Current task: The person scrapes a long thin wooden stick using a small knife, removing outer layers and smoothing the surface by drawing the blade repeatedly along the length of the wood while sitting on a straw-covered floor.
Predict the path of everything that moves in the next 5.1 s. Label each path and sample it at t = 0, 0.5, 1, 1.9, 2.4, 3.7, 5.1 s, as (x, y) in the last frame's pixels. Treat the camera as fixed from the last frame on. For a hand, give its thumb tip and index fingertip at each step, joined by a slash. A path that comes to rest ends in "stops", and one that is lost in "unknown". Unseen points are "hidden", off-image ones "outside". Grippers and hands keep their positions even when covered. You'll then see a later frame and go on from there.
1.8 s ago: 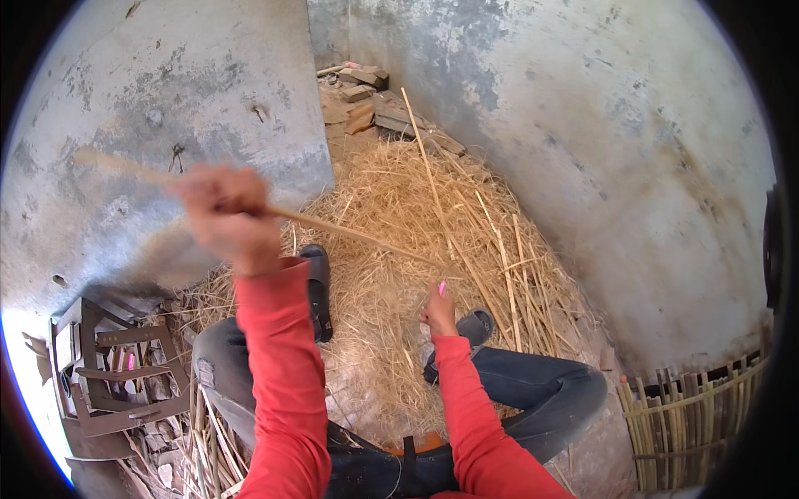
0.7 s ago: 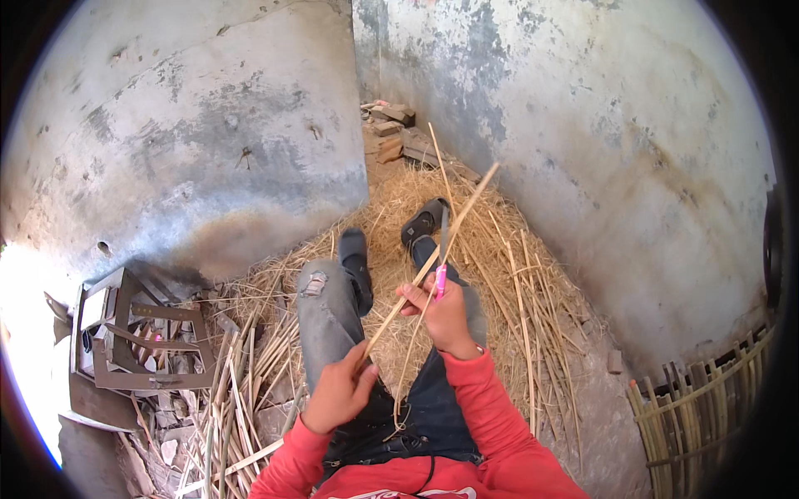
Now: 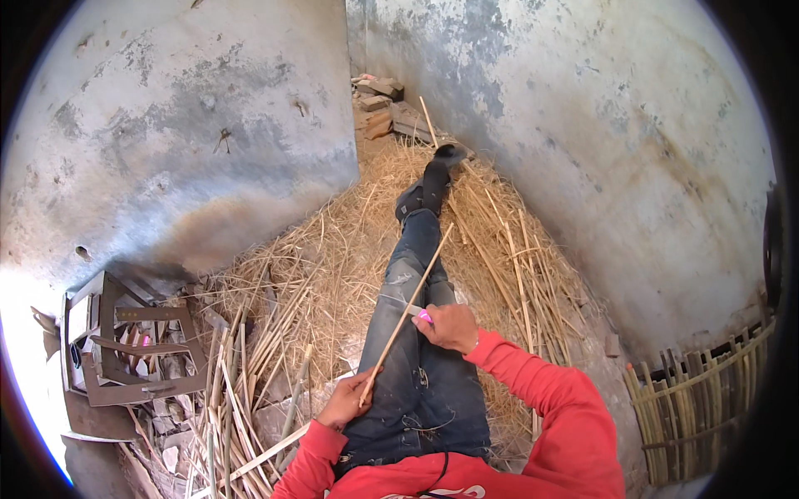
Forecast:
long thin wooden stick: (406, 313) (400, 317) (379, 318) (421, 282) (404, 281) (432, 297) (425, 288)
small knife with pink handle: (413, 309) (416, 279) (548, 220) (398, 329) (470, 219) (428, 309) (435, 268)
left hand: (372, 381)/(382, 371) (364, 388)/(374, 380) (337, 411)/(351, 408) (379, 372)/(393, 368) (368, 376)/(383, 369) (414, 336)/(429, 347) (398, 365)/(408, 369)
right hand: (413, 323)/(435, 323) (423, 295)/(439, 297) (543, 217)/(541, 239) (403, 339)/(421, 338) (474, 230)/(476, 249) (436, 315)/(457, 319) (441, 276)/(459, 284)

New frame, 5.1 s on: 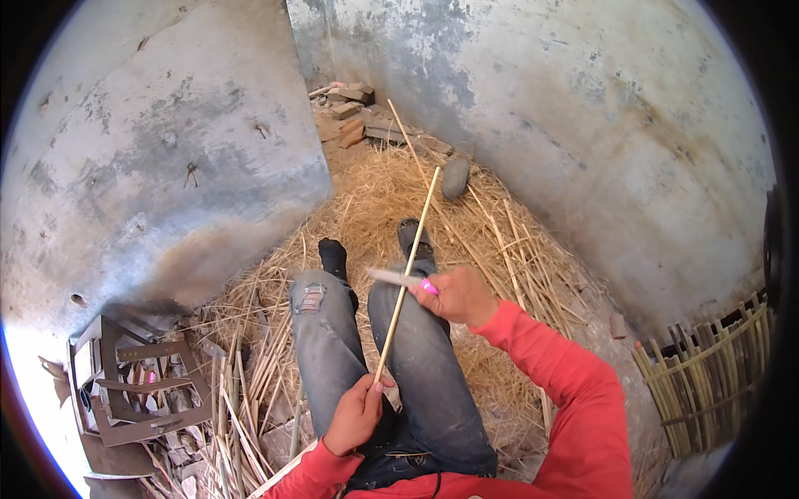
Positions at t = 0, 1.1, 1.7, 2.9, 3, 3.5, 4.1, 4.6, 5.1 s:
long thin wooden stick: (399, 303) (393, 319) (398, 335) (413, 319) (420, 307) (439, 325) (404, 311) (400, 314) (400, 336)
small knife with pink handle: (407, 281) (430, 268) (468, 196) (450, 229) (464, 223) (482, 209) (400, 320) (400, 321) (465, 200)
left hand: (379, 385)/(392, 388) (369, 391)/(390, 400) (364, 414)/(383, 422) (402, 477)/(422, 456) (384, 438)/(386, 413) (408, 390)/(419, 382) (396, 352)/(394, 338) (394, 353)/(393, 352) (377, 411)/(378, 411)
right hand: (413, 289)/(437, 293) (430, 283)/(456, 293) (458, 199)/(473, 225) (435, 236)/(442, 259) (450, 224)/(454, 247) (469, 212)/(471, 237) (407, 334)/(431, 332) (406, 330)/(433, 328) (463, 206)/(477, 226)

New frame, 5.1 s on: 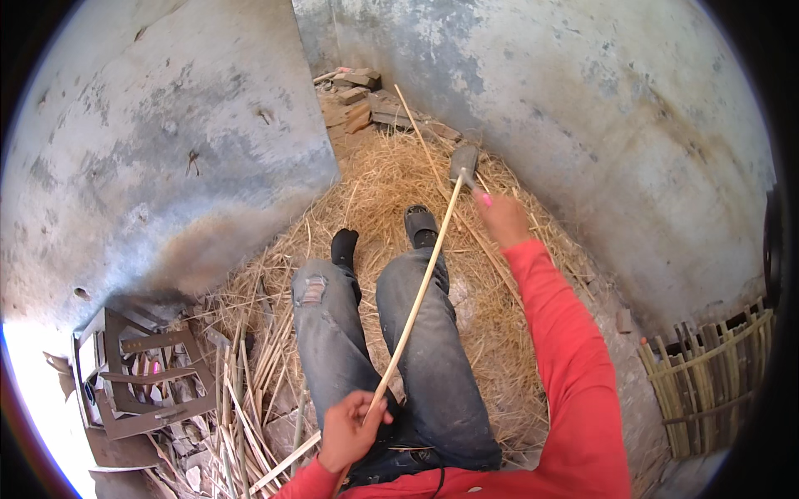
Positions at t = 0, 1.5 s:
small knife with pink handle: (476, 188) (517, 205)
left hand: (382, 406)/(382, 405) (354, 436)/(357, 431)
right hand: (474, 194)/(487, 215) (507, 198)/(516, 220)

